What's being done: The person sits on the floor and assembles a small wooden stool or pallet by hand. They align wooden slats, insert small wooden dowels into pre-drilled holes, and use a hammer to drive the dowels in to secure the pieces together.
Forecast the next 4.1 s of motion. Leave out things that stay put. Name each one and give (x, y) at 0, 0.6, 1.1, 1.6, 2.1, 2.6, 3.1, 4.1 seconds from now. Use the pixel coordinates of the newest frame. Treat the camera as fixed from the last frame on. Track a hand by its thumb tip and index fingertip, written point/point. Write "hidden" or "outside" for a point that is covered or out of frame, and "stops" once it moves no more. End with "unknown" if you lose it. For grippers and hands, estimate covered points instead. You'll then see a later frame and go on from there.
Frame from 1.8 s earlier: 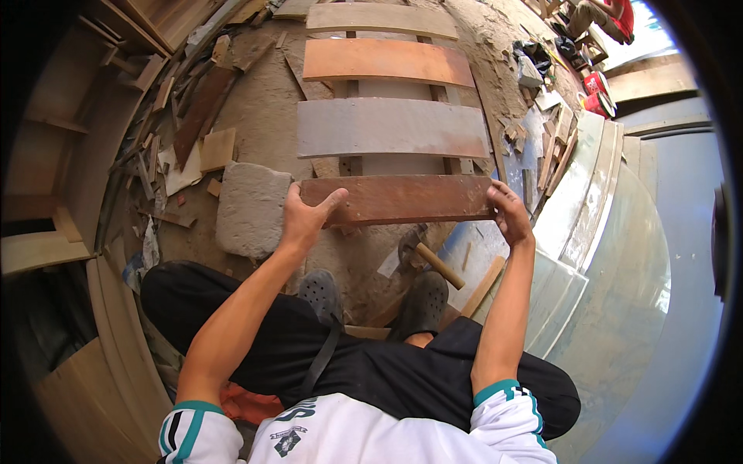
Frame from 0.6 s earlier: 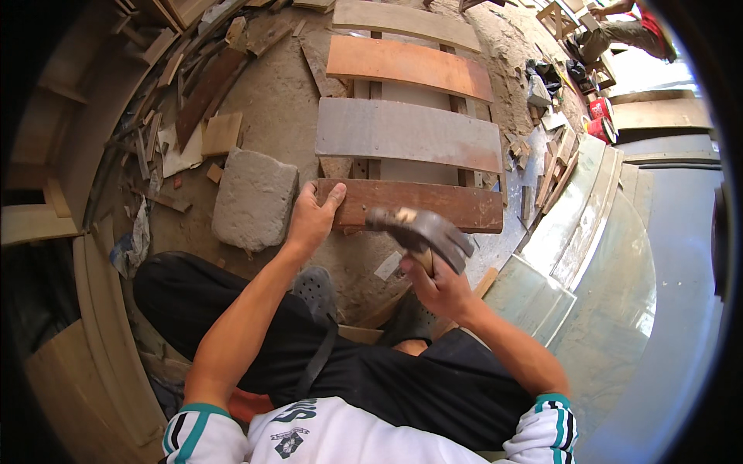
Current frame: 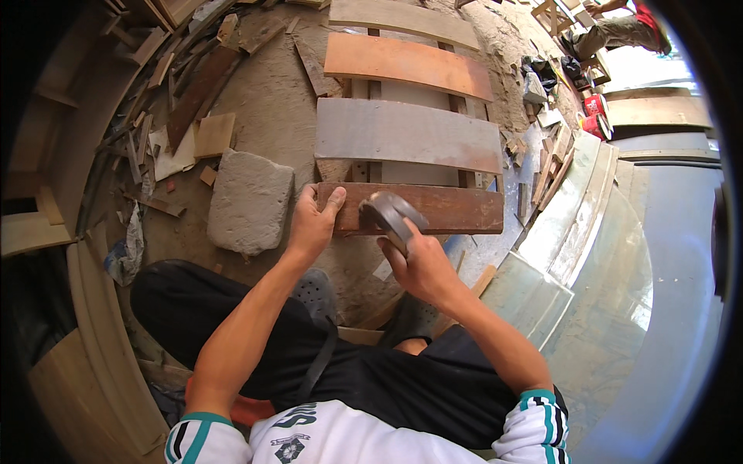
claw hammer with wooden handle: (397, 229) (428, 242) (433, 262) (445, 259) stops
small thin dowel pin: hidden hidden hidden hidden (468, 239) (467, 240) (542, 210) (386, 185)
left hand: (338, 187)/(334, 191) (330, 185)/(327, 189) (347, 193)/(320, 166) (335, 204)/(319, 175) (355, 194)/(344, 182) (360, 194)/(350, 187) (364, 195)/(353, 186) (358, 199)/(358, 188)
right hand: (387, 244)/(391, 228) (400, 252)/(400, 233) (415, 264)/(421, 257) (468, 242)/(474, 239) (476, 241)/(480, 236) (467, 243)/(469, 242) (541, 197)/(537, 200) (390, 189)/(386, 186)

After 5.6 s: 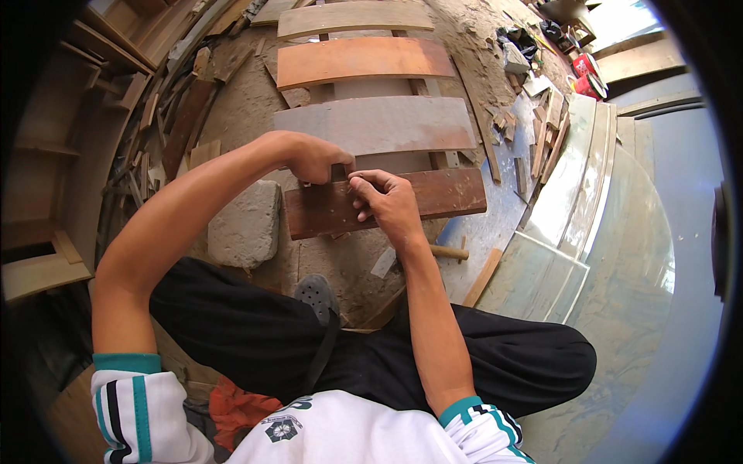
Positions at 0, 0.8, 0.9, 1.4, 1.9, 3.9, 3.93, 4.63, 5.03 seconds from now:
small thin dowel pin: (348, 177) (347, 181) (345, 179) (347, 178) (343, 176) (330, 191) (330, 191) (340, 196) (339, 198)
left hand: (321, 179)/(345, 174) (317, 184)/(339, 168) (318, 187)/(336, 170) (319, 173)/(316, 185) (307, 184)/(311, 189) (316, 178)/(324, 189) (317, 179)/(326, 189) (311, 178)/(311, 175) (312, 192)/(315, 186)
right hand: (353, 180)/(350, 179) (353, 180)/(350, 179) (353, 179)/(349, 180) (354, 177)/(349, 178) (352, 172)/(344, 175) (339, 194)/(337, 186) (340, 194)/(338, 186) (345, 197)/(345, 191) (345, 198)/(344, 192)

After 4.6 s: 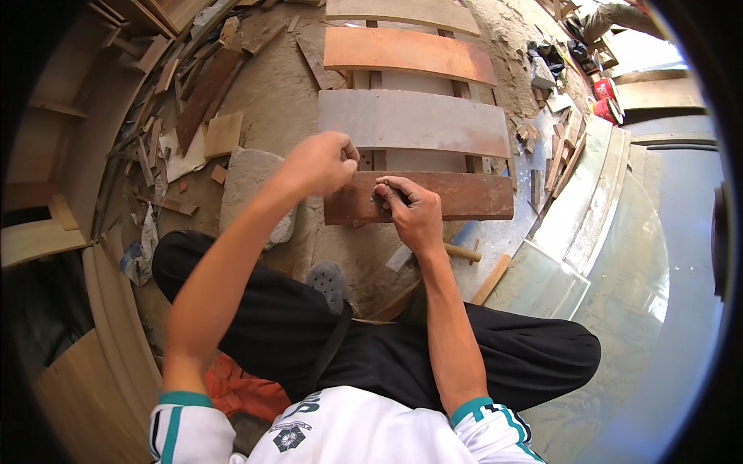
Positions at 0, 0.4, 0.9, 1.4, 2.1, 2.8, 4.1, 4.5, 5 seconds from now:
claw hammer with wooden handle: (452, 251) (452, 251) (452, 251) (452, 251) (452, 251) (452, 251) (433, 248) (431, 244) (439, 270)
left hand: (349, 164)/(348, 161) (349, 179)/(353, 172) (350, 180)/(353, 173) (351, 180)/(352, 175) (352, 178)/(354, 173) (352, 181)/(356, 175) (364, 190)/(366, 184) (364, 189)/(366, 183) (370, 192)/(371, 185)
right hand: (382, 188)/(381, 182) (382, 189)/(381, 183) (380, 190)/(380, 184) (381, 190)/(380, 184) (383, 195)/(381, 186) (379, 199)/(377, 190) (447, 259)/(449, 247) (432, 249)/(434, 239) (435, 285)/(439, 269)

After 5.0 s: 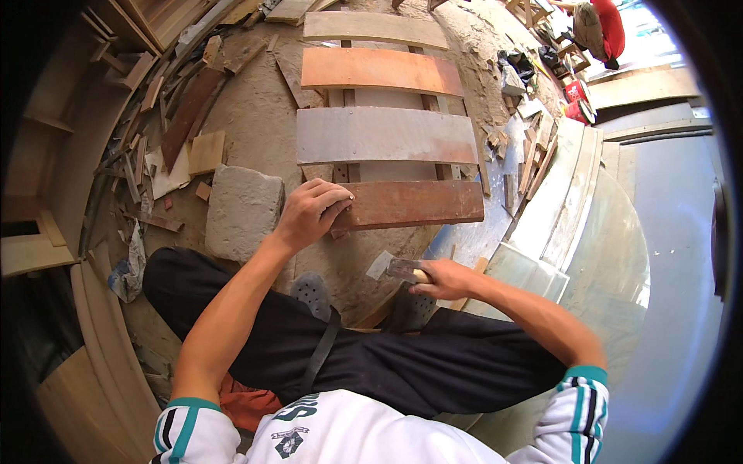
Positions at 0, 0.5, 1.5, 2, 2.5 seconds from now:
claw hammer with wooden handle: (418, 275) (398, 228) (388, 227) (392, 225) (377, 228)
right hand: (414, 289)/(418, 274) (376, 234)/(383, 227) (367, 227)/(371, 222) (367, 226)/(375, 219) (363, 232)/(371, 221)

